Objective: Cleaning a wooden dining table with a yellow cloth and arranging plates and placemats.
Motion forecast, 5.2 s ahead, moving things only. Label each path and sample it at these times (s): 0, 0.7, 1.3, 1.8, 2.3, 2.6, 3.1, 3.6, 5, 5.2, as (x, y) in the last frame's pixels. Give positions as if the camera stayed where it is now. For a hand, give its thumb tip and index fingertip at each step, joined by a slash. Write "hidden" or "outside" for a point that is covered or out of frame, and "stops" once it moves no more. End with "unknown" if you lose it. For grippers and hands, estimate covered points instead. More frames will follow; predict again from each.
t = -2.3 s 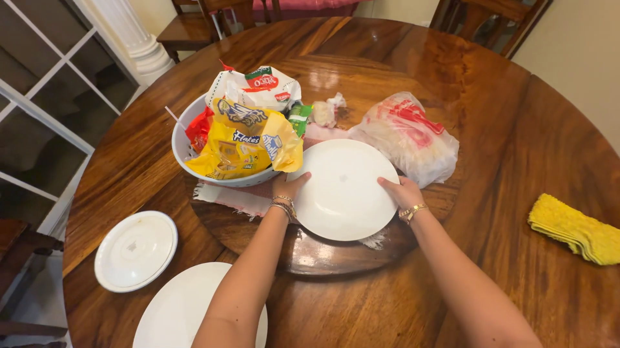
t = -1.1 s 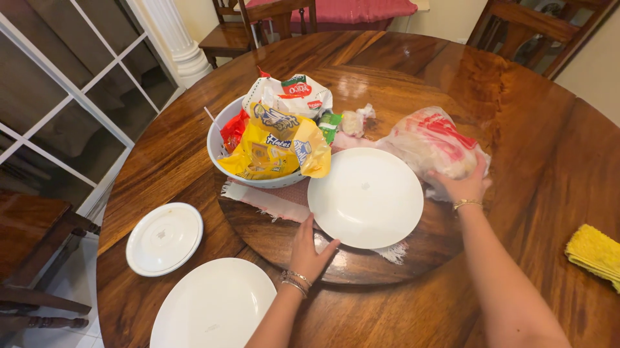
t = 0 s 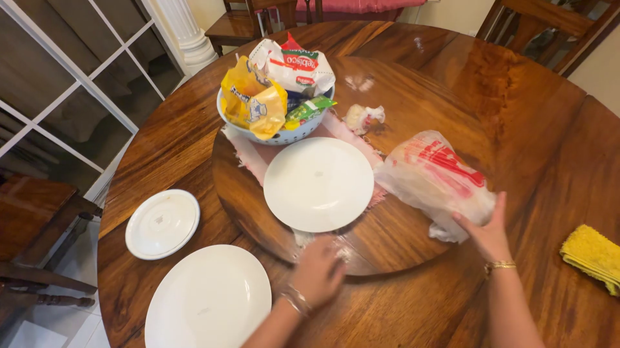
large white dinner plate: (208, 304) (208, 304) (208, 304) (208, 304) (208, 304) (208, 304) (208, 304) (208, 304) (239, 320) (241, 311)
large plastic bag with red print: (438, 182) (404, 199) (424, 119) (395, 75) (391, 78) (389, 101) stops
small knotted plastic bag: (364, 118) (364, 118) (364, 118) (364, 118) (364, 118) (364, 118) (363, 129) (349, 148) (387, 83) (387, 83)
round wooden lazy Susan: (351, 158) (350, 161) (336, 158) (348, 151) (358, 155) (353, 156) (353, 160) (341, 154) (333, 155) (333, 155)
left hand: (344, 267)/(344, 245) (346, 293)/(333, 262) (324, 277)/(301, 240) (344, 263)/(329, 232) (354, 277)/(343, 248) (352, 282)/(344, 246) (345, 279)/(338, 248) (314, 260)/(302, 238) (190, 285)/(172, 269) (165, 320)/(134, 316)
right hand: (453, 215)/(504, 191) (422, 216)/(437, 202) (452, 137)/(445, 124) (403, 80)/(418, 88) (392, 87)/(389, 93) (398, 106)/(414, 115) (372, 136)/(380, 125) (355, 154)/(359, 137) (303, 291)/(303, 280) (284, 310)/(289, 292)

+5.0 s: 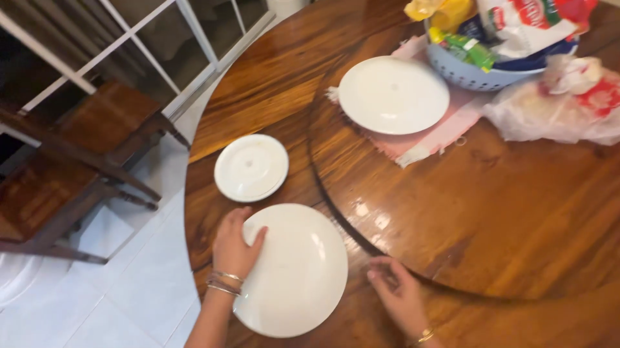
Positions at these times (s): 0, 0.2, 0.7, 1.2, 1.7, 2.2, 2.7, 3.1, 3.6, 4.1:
large white dinner plate: (289, 270) (288, 263) (290, 262) (291, 267) (341, 245) (453, 192) (461, 178) (463, 178) (455, 177) (455, 177)
left hand: (267, 230)/(252, 210) (234, 251)/(208, 238) (242, 265)/(242, 263) (242, 270)/(248, 265) (288, 237)/(291, 228) (418, 169)/(415, 166) (425, 160)/(422, 153) (426, 160)/(424, 155) (276, 167)/(274, 162) (227, 172)/(215, 166)
right hand: (371, 273)/(372, 262) (347, 284)/(352, 267) (321, 271)/(322, 264) (320, 277)/(323, 267) (388, 270)/(383, 259) (505, 204)/(497, 202) (510, 187)/(505, 184) (510, 188)/(506, 187) (478, 178)/(486, 177) (270, 169)/(280, 160)

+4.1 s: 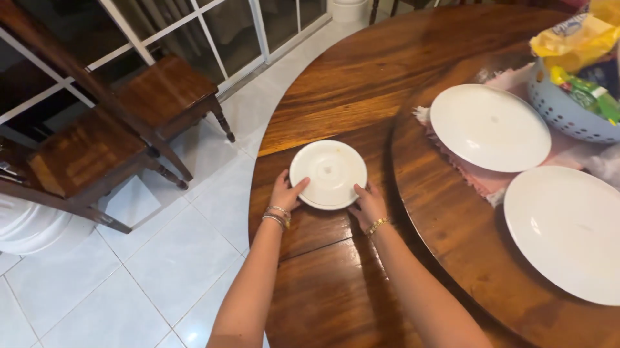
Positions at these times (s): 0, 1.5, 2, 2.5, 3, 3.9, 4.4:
white bowl covered with a saucer: (328, 174) (600, 218) (597, 215) (585, 206) stops
left hand: (307, 179)/(290, 169) (566, 212)/(545, 186) (562, 208)/(532, 176) (501, 320)/(510, 300) outside outside outside
right hand: (355, 185)/(361, 177) outside outside outside outside outside outside

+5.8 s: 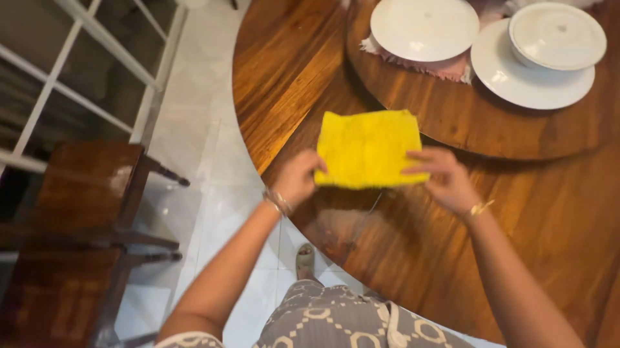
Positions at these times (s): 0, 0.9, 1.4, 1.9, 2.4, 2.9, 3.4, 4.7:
yellow cleaning cloth: (370, 149) (360, 192) (361, 195) (362, 202) (362, 202) (364, 201) (366, 202) (360, 209)
left hand: (312, 174)/(323, 172) (324, 151)/(318, 151) (326, 156)/(323, 152) (324, 157)/(322, 155) (325, 159)/(322, 156) (331, 160)/(325, 153) (336, 172)/(337, 164) (330, 190)/(325, 177)
right hand: (427, 184)/(408, 173) (401, 169)/(404, 168) (388, 170)/(392, 158) (385, 175)/(389, 167) (388, 162)/(394, 159) (393, 163)/(400, 160) (389, 188)/(396, 191) (375, 222)/(403, 224)

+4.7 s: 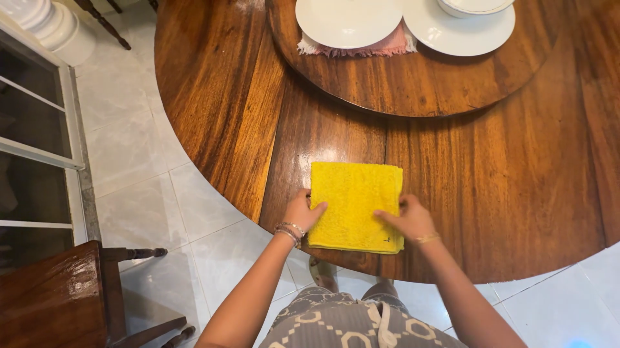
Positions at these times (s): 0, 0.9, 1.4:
yellow cleaning cloth: (356, 207) (368, 166) (357, 205)
left hand: (323, 203)/(311, 192) (316, 189)/(319, 169) (322, 206)/(306, 189)
right hand: (377, 215)/(401, 203) (403, 200)/(404, 187) (389, 216)/(397, 217)

